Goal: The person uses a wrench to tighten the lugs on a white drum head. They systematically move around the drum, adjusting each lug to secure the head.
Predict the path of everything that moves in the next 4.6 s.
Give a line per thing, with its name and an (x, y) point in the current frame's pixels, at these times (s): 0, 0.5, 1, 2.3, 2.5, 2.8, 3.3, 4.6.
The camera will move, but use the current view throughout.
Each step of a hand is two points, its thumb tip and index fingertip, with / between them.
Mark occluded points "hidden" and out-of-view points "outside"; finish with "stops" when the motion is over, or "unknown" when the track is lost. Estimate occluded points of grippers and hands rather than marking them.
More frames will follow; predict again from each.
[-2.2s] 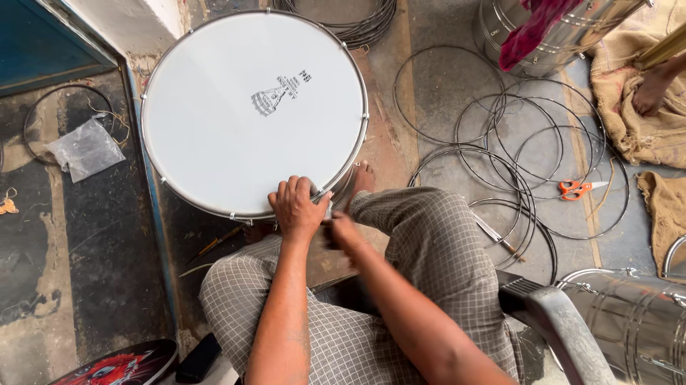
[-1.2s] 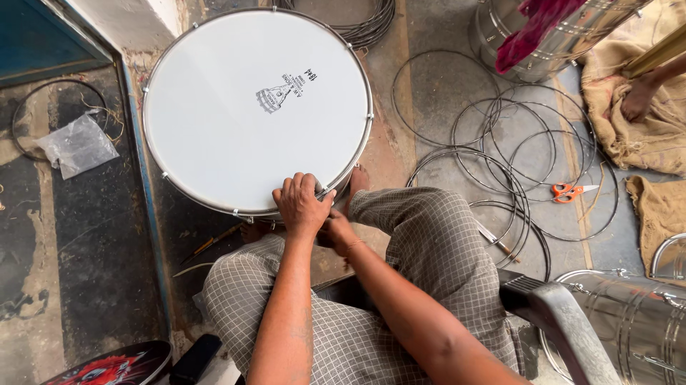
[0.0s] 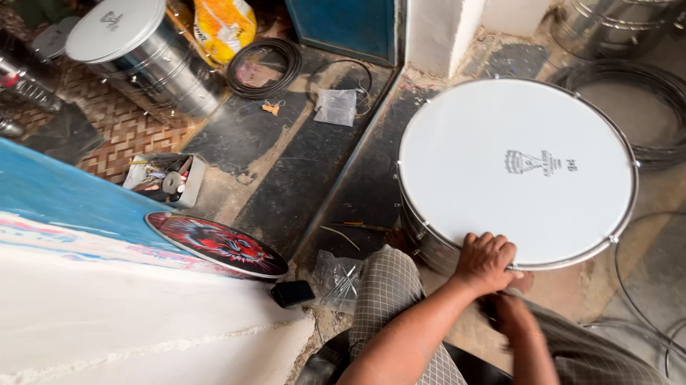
steel drum with white head: (517, 174) (508, 172) (503, 165) stops
small metal wrench: hidden (508, 299) hidden hidden (490, 286) (508, 289) hidden hidden
right hand: (482, 283)/(484, 290) (498, 316)/(496, 316) (468, 271)/(467, 267) (471, 269)/(469, 265) (490, 286)/(496, 279) (499, 297)/(511, 297) (470, 269)/(473, 266) (479, 270)/(472, 267)

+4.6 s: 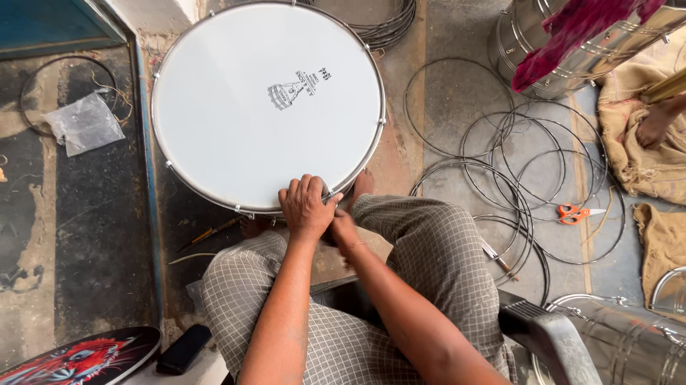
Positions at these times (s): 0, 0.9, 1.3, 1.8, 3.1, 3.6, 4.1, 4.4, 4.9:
steel drum with white head: (268, 109) (272, 118) (277, 115) (285, 133) (270, 109) stops
small metal wrench: hidden (378, 177) (393, 108) (385, 185) hidden (346, 199) (335, 210) (328, 217) (337, 218)
left hand: (341, 196)/(320, 192) (227, 177)/(190, 186) (202, 184)/(200, 185) (298, 171)/(285, 156) (333, 194)/(312, 196) stops
right hand: (323, 209)/(317, 210) (369, 181)/(369, 186) (381, 111)/(386, 117) (364, 183)/(368, 187) (301, 213)/(297, 213) (342, 202)/(346, 196) (309, 220)/(306, 218) (325, 216)/(321, 221) (333, 228)/(332, 232)

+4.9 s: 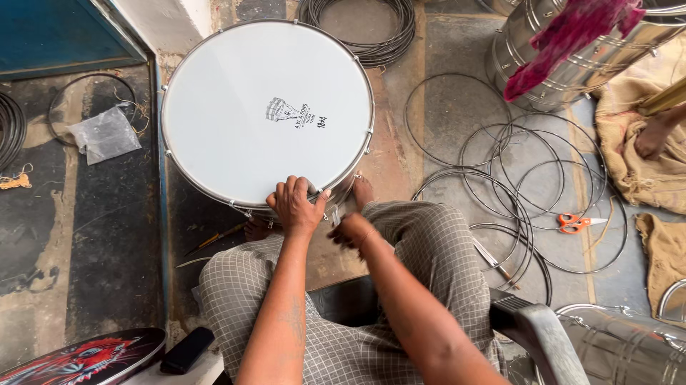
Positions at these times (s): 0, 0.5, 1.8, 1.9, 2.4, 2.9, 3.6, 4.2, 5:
steel drum with white head: (268, 117) (272, 114) (270, 116) (270, 114) (273, 115) (269, 118) (280, 121) (299, 133) (273, 133)
small metal wrench: (337, 220) hidden hidden hidden hidden (339, 207) (346, 196) (378, 184) (318, 203)
left hand: (330, 192)/(310, 195) (330, 192)/(310, 192) (329, 193)/(310, 193) (329, 192)/(310, 193) (329, 192)/(310, 191) (329, 193)/(310, 190) (224, 187)/(222, 192) (298, 231)/(280, 209) (300, 211)/(297, 207)
right hand: (333, 230)/(332, 234) (308, 214)/(305, 213) (313, 213)/(312, 215) (312, 218)/(308, 221) (319, 218)/(314, 220) (335, 203)/(336, 207) (327, 191)/(334, 193) (382, 171)/(378, 168) (323, 214)/(318, 202)

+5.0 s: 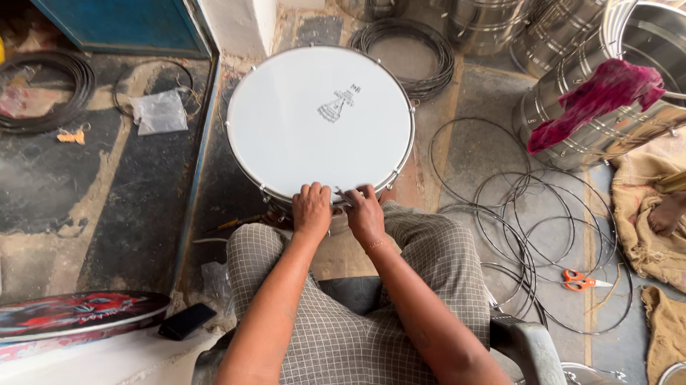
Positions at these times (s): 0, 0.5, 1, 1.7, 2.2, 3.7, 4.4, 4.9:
steel drum with white head: (320, 128) (322, 131) (324, 126) (327, 120) (326, 122) (328, 120) (326, 122) (328, 116)
small metal wrench: (345, 197) (341, 217) (338, 233) (330, 226) (339, 234) (330, 224) (334, 237) (332, 222)
left hand: (327, 202)/(326, 197) (326, 202)/(326, 196) (340, 206)/(325, 198) stops
right hand: (348, 207)/(346, 195) (347, 207)/(348, 203) (334, 241)/(335, 240) (325, 226)/(324, 224) (337, 246)/(340, 244) (313, 225)/(313, 223) (327, 248)/(331, 246) (314, 225)/(315, 226)

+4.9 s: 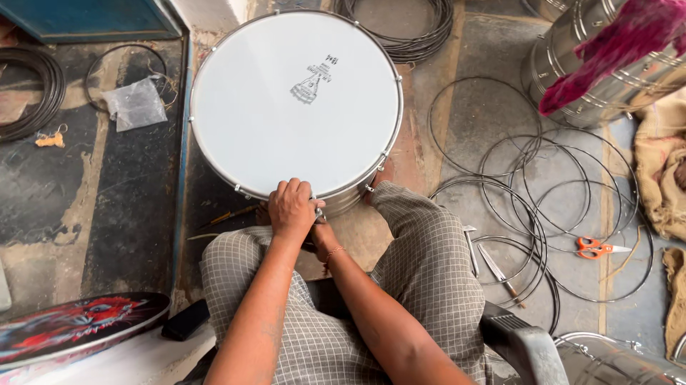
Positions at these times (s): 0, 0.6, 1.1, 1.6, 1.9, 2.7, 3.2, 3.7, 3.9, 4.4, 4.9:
small metal wrench: (320, 218) (319, 233) (320, 220) (352, 216) (372, 196) (419, 132) (398, 170) (384, 170) (382, 168) (359, 185) (331, 213)
left hand: (323, 203)/(306, 199) (322, 206)/(305, 200) (324, 204)/(307, 200) (321, 204)/(304, 197) (223, 161)/(200, 166) (300, 199)/(305, 207) (331, 219)/(321, 215) (337, 213)/(330, 220) (334, 218)/(329, 223) (330, 215)/(324, 210) (331, 216)/(324, 211)
right hand: (301, 223)/(302, 223) (313, 245)/(317, 242) (305, 223)/(303, 220) (350, 220)/(351, 226) (356, 197)/(362, 201) (408, 135)/(411, 139) (391, 178)/(384, 182) (377, 176)/(372, 180) (374, 176)/(367, 177) (350, 194)/(352, 200) (335, 217)/(341, 205)

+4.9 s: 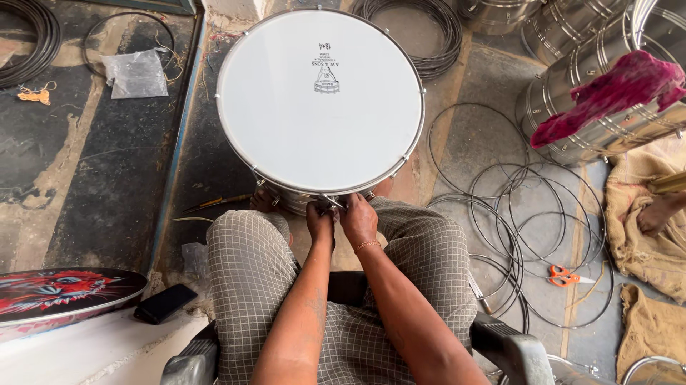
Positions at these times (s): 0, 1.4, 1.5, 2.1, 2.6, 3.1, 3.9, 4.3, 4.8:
steel drum with white head: (320, 105) (338, 106) (338, 106) (334, 108) (329, 110) (326, 106) (321, 106) (318, 102) (322, 100)
small metal wrench: (337, 204) (390, 165) (387, 165) (353, 181) (348, 183) (344, 181) (356, 194) (355, 194) (360, 215)
left hand: (333, 209)/(326, 202) (348, 199)/(343, 194) (348, 198)/(344, 193) (339, 196)/(336, 190) (341, 194)/(334, 190) stops
right hand: (340, 209)/(348, 198) (373, 171)/(373, 169) (371, 174)/(371, 171) (353, 194)/(356, 186) (347, 197)/(352, 188) (348, 193)/(352, 185) (340, 198)/(344, 199) (340, 199)/(344, 197) (358, 215)/(352, 216)

